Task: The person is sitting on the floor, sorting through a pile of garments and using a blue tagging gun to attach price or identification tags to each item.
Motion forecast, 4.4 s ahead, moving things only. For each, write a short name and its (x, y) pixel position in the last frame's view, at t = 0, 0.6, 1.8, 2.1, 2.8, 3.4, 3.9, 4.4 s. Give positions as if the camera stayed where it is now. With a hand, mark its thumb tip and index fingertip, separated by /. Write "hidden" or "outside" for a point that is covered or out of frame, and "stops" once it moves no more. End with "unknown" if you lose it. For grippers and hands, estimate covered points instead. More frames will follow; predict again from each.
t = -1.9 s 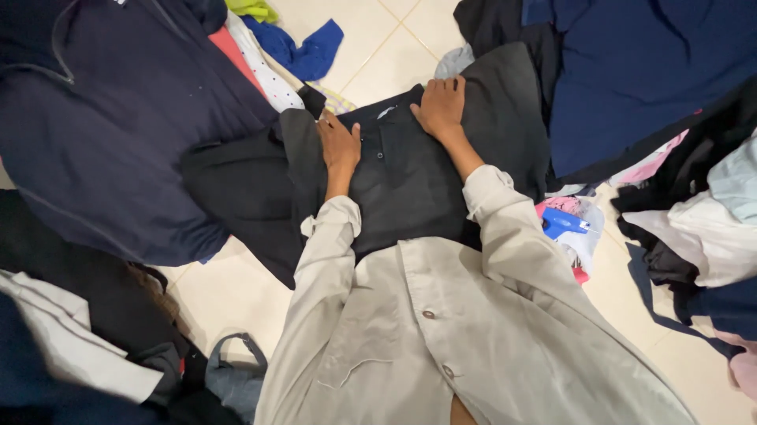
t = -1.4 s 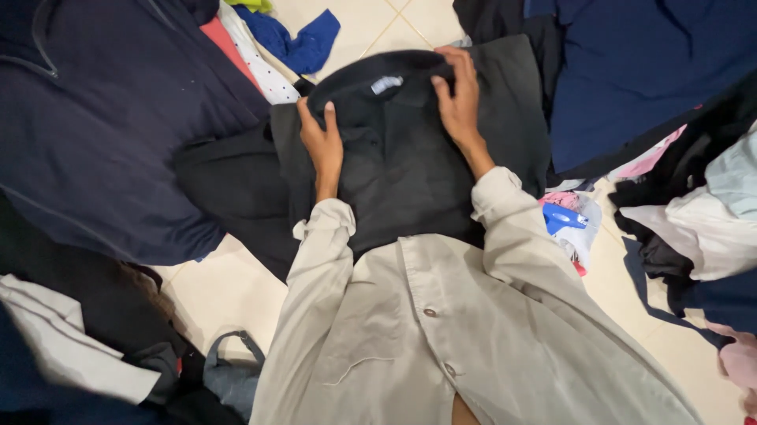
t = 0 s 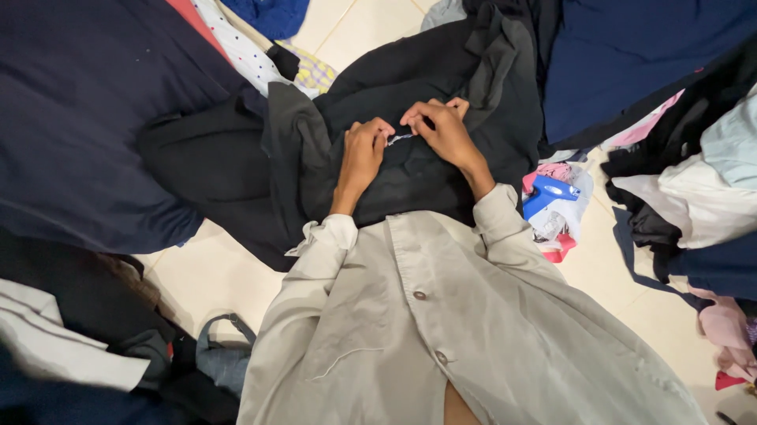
left hand: (388, 134)/(394, 135) (392, 137)/(393, 138) (380, 121)/(388, 108) (391, 139)/(380, 132) (371, 115)/(362, 102) (395, 129)/(392, 126) (386, 136)/(383, 128) (390, 139)/(382, 129)
right hand: (410, 120)/(407, 122) (405, 136)/(408, 136) (406, 137)/(410, 139) (421, 133)/(418, 113) (447, 103)/(437, 97) (407, 129)/(410, 122) (409, 126)/(413, 122) (393, 123)/(395, 122)

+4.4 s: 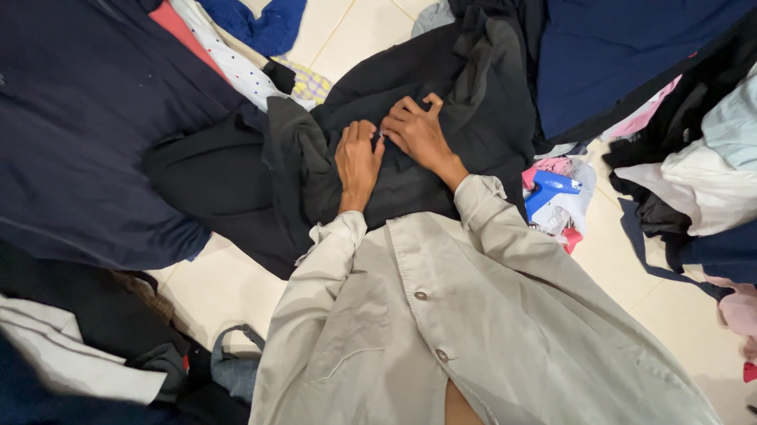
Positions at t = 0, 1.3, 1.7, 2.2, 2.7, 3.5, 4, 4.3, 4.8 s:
black polo shirt: (402, 175) (402, 175) (402, 174) (400, 174) (436, 168) stops
blue tagging gun: (550, 187) (550, 187) (550, 187) (550, 187) (550, 187) (574, 216) (579, 224) (587, 234) (589, 235)
left hand: (382, 143)/(372, 134) (375, 142)/(378, 138) (382, 137)/(378, 127) (368, 129)/(369, 118) (442, 133)/(448, 121) (543, 218)/(555, 219) (529, 213)/(539, 214) (556, 213)/(556, 215) (555, 205)/(553, 207)
right hand: (382, 128)/(384, 127) (396, 133)/(396, 130) (396, 135)/(396, 121) (405, 116)/(405, 105) (514, 143)/(521, 134) (543, 228)/(578, 227) (555, 231)/(596, 229) (570, 231)/(602, 243) (571, 233)/(600, 242)

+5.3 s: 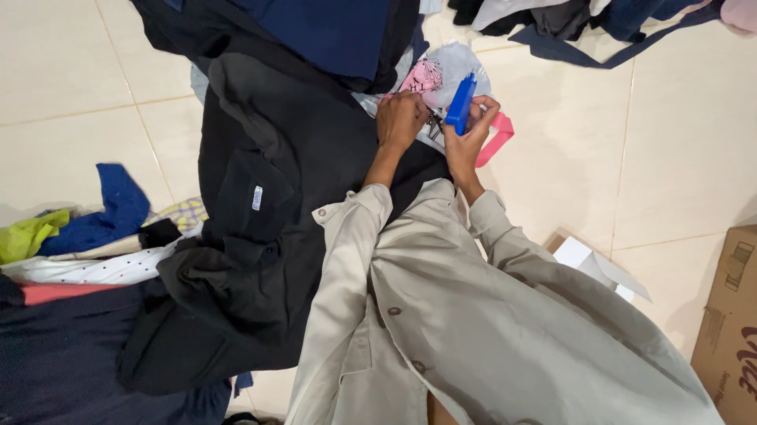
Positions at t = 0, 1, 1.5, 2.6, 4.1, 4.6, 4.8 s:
blue tagging gun: (461, 103) (458, 101) (455, 102) (454, 100) (406, 105) (305, 157) (291, 176)
black and white striped tag: hidden hidden hidden hidden hidden (266, 186) (251, 202)
left hand: (424, 111)/(420, 113) (419, 133)/(419, 104) (422, 131)/(422, 101) (425, 114)/(418, 111) (349, 103)/(352, 99) (242, 171)/(250, 158) (225, 190)/(231, 179)
right hand: (446, 116)/(474, 99) (444, 114)/(472, 95) (439, 115)/(467, 97) (438, 113)/(467, 95) (373, 109)/(393, 99) (281, 183)/(283, 181) (271, 201)/(276, 194)

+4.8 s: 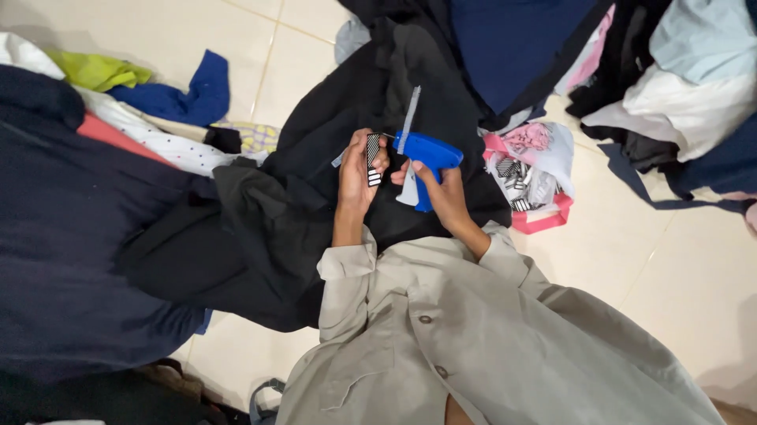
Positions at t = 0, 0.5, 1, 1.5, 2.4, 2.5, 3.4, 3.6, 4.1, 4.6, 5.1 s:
black polo shirt: (336, 189) (336, 189) (336, 189) (336, 189) (372, 200) (372, 200) (372, 208) stops
blue tagging gun: (427, 156) (393, 166) (375, 169) (380, 173) (394, 165) (392, 165) (388, 170) stops
black and white striped tag: (374, 159) (355, 169) (351, 178) (351, 183) (367, 175) (367, 176) (364, 184) stops
left hand: (362, 138)/(371, 132) (340, 151)/(353, 137) (339, 164)/(343, 156) (344, 164)/(348, 164) (347, 177)/(342, 168) (350, 173)/(343, 167) (339, 176)/(342, 163) stops
right hand: (412, 163)/(411, 162) (375, 175)/(373, 176) (360, 180)/(357, 187) (362, 184)/(360, 189) (383, 180)/(380, 170) (383, 179)/(379, 169) (377, 182)/(379, 165) stops

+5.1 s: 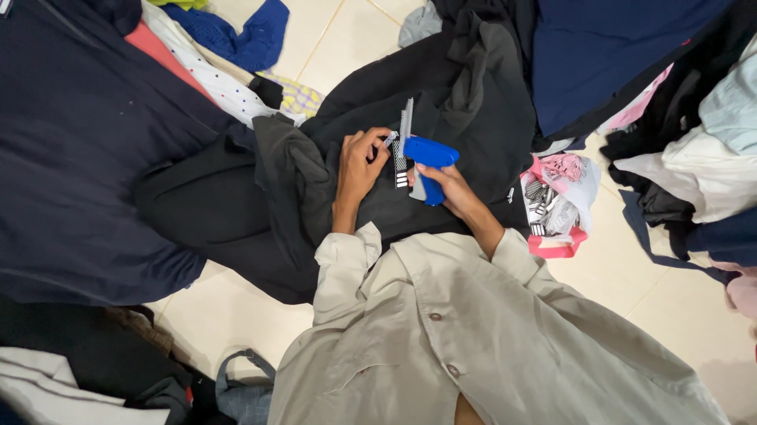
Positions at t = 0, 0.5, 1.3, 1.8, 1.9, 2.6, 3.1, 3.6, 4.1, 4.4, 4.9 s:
blue tagging gun: (428, 156) (422, 154) (412, 157) (406, 160) (406, 160) (405, 158) (403, 159) (405, 158) (416, 155) (421, 159) (429, 159)
black and white striped tag: (400, 164) (396, 164) (393, 165) (391, 168) (391, 168) (393, 167) (389, 167) (391, 166) (393, 162) (388, 160) (384, 159)
left hand: (385, 149)/(391, 134) (385, 151)/(392, 135) (388, 149)/(392, 139) (381, 150)/(381, 146) (380, 150)/(380, 148) (390, 148)/(389, 146) (388, 147)/(380, 154) (384, 150)/(391, 143) (387, 150)/(384, 137) stops
right hand: (412, 165)/(417, 149) (407, 165)/(411, 149) (403, 167)/(408, 167) (399, 170)/(413, 168) (397, 168)/(413, 167) (396, 167)/(414, 164) (396, 169)/(413, 166) (398, 167)/(416, 168) (407, 163)/(417, 169) (411, 164)/(419, 170) (416, 163)/(418, 167)

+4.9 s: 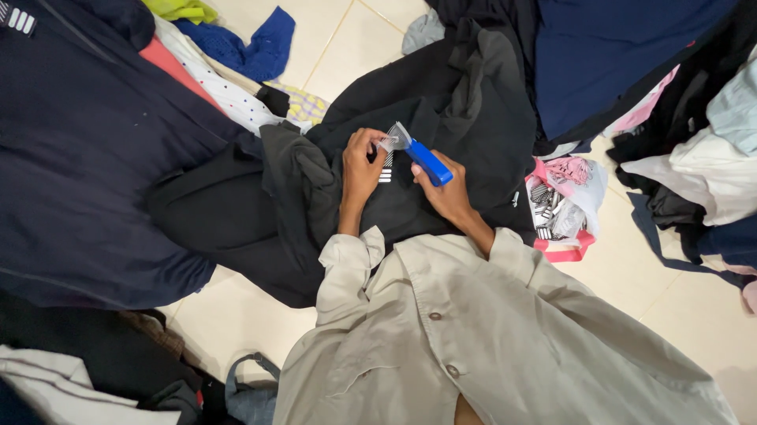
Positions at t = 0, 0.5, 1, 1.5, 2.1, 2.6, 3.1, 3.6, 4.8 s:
blue tagging gun: (427, 162) (437, 170) (463, 175) (582, 194) (568, 190) (556, 178) stops
black and white striped tag: (386, 164) (382, 158) (388, 161) (393, 164) (393, 164) (393, 164) (393, 164) (393, 164) (414, 151)
left hand: (385, 147)/(386, 139) (382, 140)/(380, 138) (414, 140)/(414, 130) (473, 161)/(476, 151) (454, 159)/(458, 155) (360, 161)/(378, 143) (339, 185)/(324, 162) (355, 189)/(346, 175) (306, 196)/(291, 183)
right hand: (415, 166)/(416, 170) (422, 170)/(420, 170) (449, 169)/(458, 168) (561, 197)/(584, 201) (551, 187)/(587, 199) (474, 127)/(466, 108) (448, 126)/(442, 117) (436, 119)/(432, 118) (476, 88)/(484, 105)

